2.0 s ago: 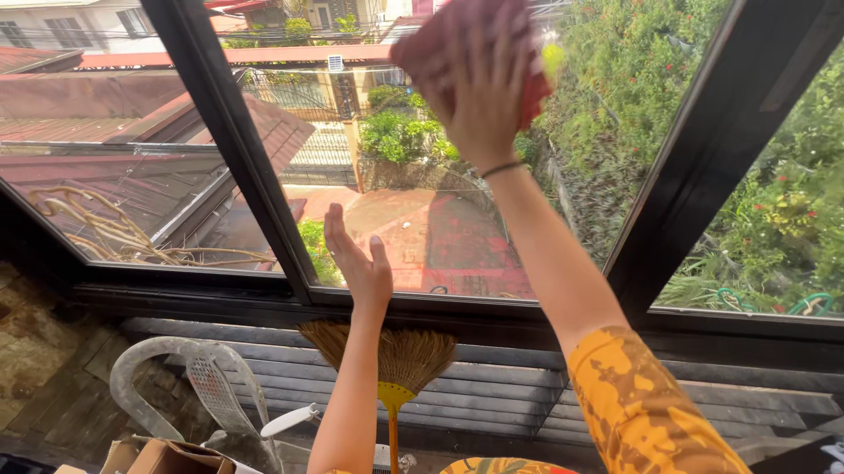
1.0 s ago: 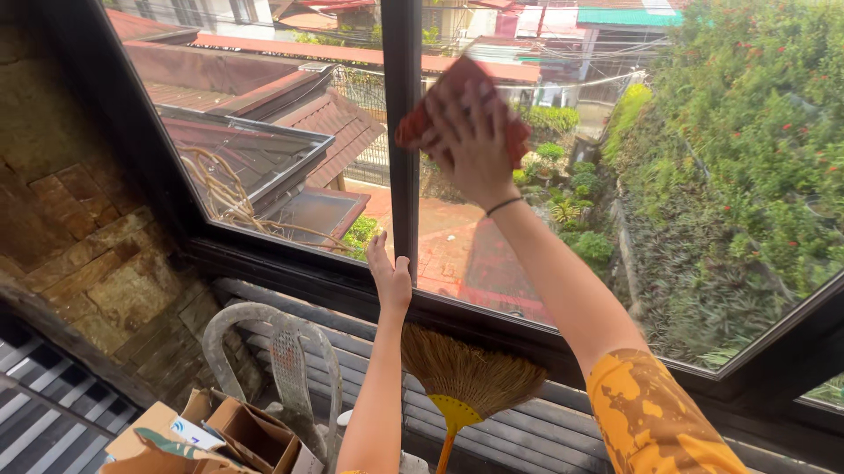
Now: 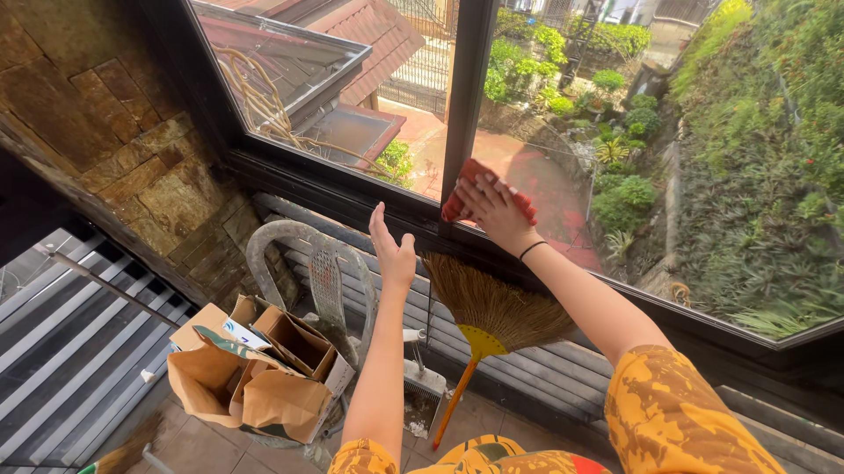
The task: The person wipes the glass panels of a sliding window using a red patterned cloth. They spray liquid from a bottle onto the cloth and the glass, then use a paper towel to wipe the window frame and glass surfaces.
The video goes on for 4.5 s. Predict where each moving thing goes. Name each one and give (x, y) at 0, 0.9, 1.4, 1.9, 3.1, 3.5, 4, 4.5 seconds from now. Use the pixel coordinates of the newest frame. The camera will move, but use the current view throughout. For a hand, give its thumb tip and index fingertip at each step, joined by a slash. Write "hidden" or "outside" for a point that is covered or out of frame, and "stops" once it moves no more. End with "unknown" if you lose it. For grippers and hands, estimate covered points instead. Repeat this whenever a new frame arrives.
red patterned cloth: (485, 198) (714, 296) outside outside outside outside outside (731, 269)
left hand: (408, 235)/(381, 202) (559, 257)/(548, 213) (686, 270)/(675, 219) (750, 262)/(740, 200) (744, 276)/(749, 209) (741, 276)/(752, 208) (748, 272)/(757, 203) (679, 266)/(671, 206)
right hand: (475, 212)/(459, 188) (684, 306)/(673, 281) outside outside outside outside outside (697, 271)/(706, 234)

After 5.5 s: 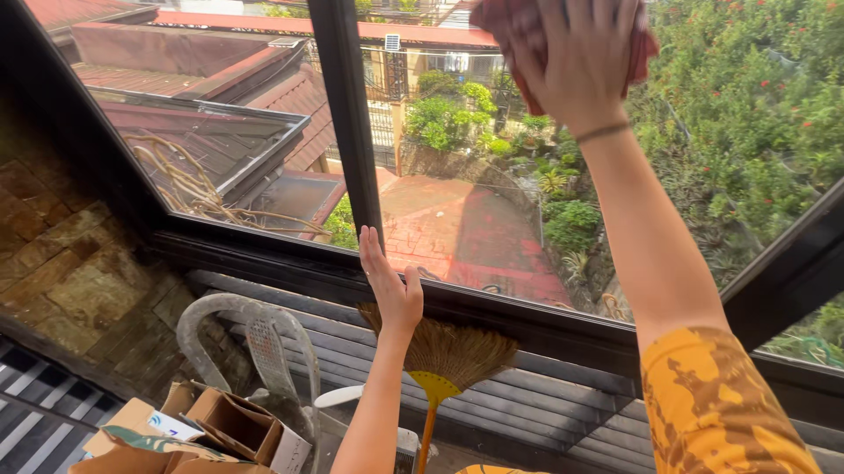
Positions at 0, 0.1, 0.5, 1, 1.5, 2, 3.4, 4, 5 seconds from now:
red patterned cloth: (567, 42) (521, 99) (413, 233) (500, 296) (679, 342) outside outside outside outside
left hand: (406, 267)/(370, 230) (394, 266)/(357, 230) (361, 286)/(323, 251) (410, 301)/(383, 262) (537, 314)/(521, 267) (712, 339)/(716, 284) outside outside outside

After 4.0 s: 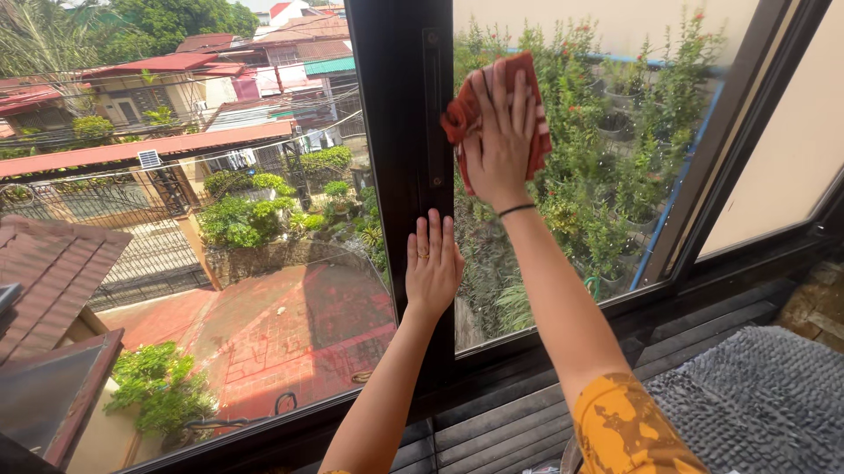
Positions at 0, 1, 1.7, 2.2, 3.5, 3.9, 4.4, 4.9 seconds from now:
red patterned cloth: (498, 121) (600, 87) (549, 2) (565, 113) (727, 63) outside (733, 47) outside
left hand: (455, 248)/(444, 218) (449, 144)/(462, 95) (442, 163)/(452, 119) (436, 167)/(443, 127) (447, 155)/(454, 123) (463, 171)/(489, 135) (504, 161)/(511, 132) (507, 154)/(510, 126)
right hand: (479, 123)/(485, 79) (578, 79)/(610, 46) (525, 6)/outside (542, 97)/(567, 60) (732, 44)/(766, 35) outside (748, 18)/(767, 7) outside

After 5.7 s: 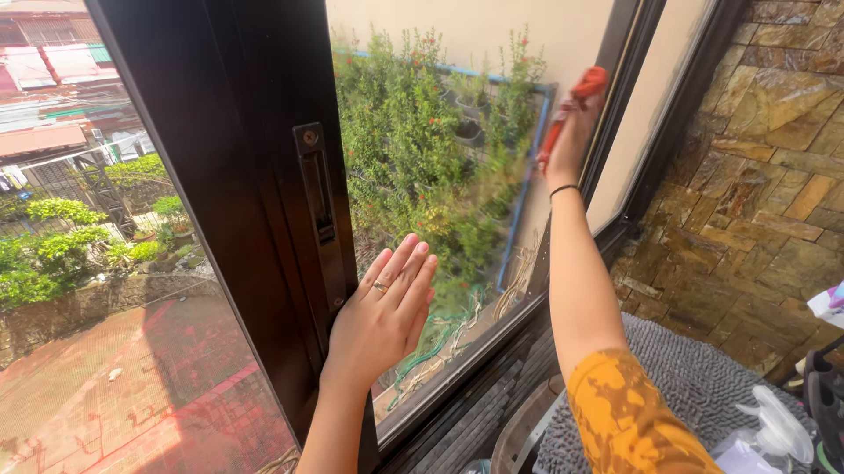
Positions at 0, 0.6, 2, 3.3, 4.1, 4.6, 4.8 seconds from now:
red patterned cloth: (571, 116) (504, 196) (601, 147) (576, 206) (530, 267) (545, 185) (500, 277)
left hand: (431, 293)/(433, 255) (462, 290)/(466, 258) (599, 257)/(614, 205) (569, 287)/(576, 237) (523, 325)/(527, 278) (453, 370)/(452, 327) (427, 389)/(424, 347)
right hand: (563, 108)/(582, 87) (498, 190)/(530, 152) (615, 124)/(632, 108) (585, 193)/(597, 181) (537, 262)/(531, 260) (542, 176)/(558, 159) (510, 265)/(530, 249)

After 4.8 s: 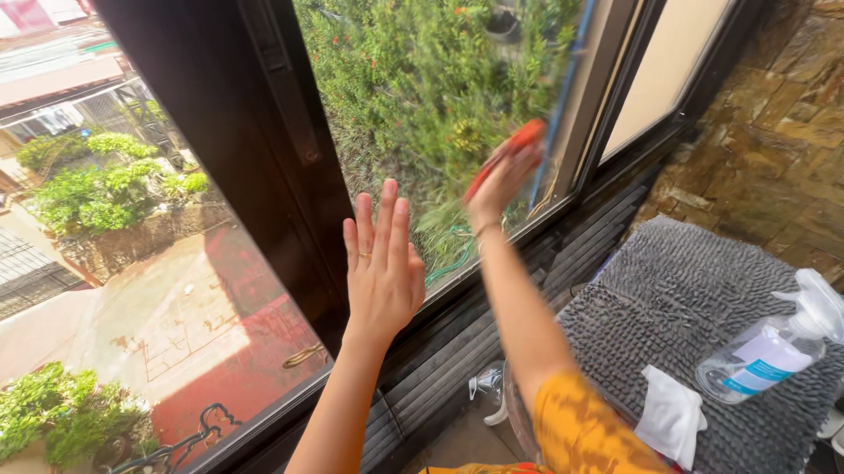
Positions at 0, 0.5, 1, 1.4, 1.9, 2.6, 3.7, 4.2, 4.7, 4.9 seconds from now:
red patterned cloth: (505, 161) (491, 60) (390, 178) (378, 103) (419, 280) (511, 231) (517, 236) (577, 213) (458, 295) (433, 319)
black-framed sliding window panel with latch: (448, 105) (448, 105) (448, 105) (448, 105) (448, 105) (478, 147) (470, 177) (450, 181) (445, 212) (455, 116)
left hand: (407, 249)/(398, 203) (369, 267)/(347, 225) (350, 264)/(312, 229) (356, 256)/(319, 221) (379, 269)/(357, 245) (390, 286)/(356, 281) (381, 298)/(350, 292) (368, 303)/(351, 299) (371, 297)/(348, 286) (385, 290)/(374, 274)
right hand: (514, 145)/(540, 130) (478, 47)/(517, 11) (364, 191)/(374, 142) (342, 111)/(351, 47) (387, 299)/(399, 266) (494, 237)/(520, 202) (511, 233)/(539, 209) (583, 195)/(599, 186) (462, 286)/(492, 278) (431, 313)/(463, 298)

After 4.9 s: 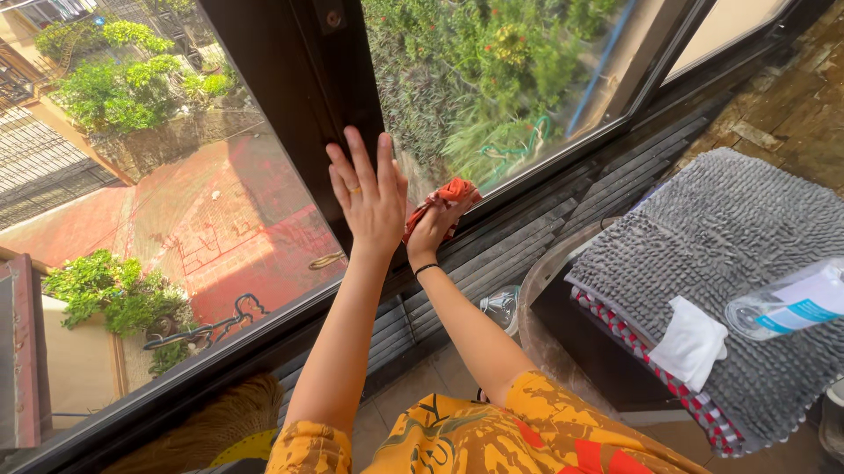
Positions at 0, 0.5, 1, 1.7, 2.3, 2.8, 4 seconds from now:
red patterned cloth: (442, 208) (523, 153) outside outside (653, 30) outside outside
left hand: (391, 162)/(378, 137) (378, 180)/(373, 159) (494, 162)/(508, 130) (545, 122)/(559, 77) (557, 120)/(575, 70) (547, 113)/(565, 62) (526, 132)/(536, 84)
right hand: (439, 200)/(475, 189) (533, 141)/(551, 139) outside outside (678, 9)/(684, 2) outside outside

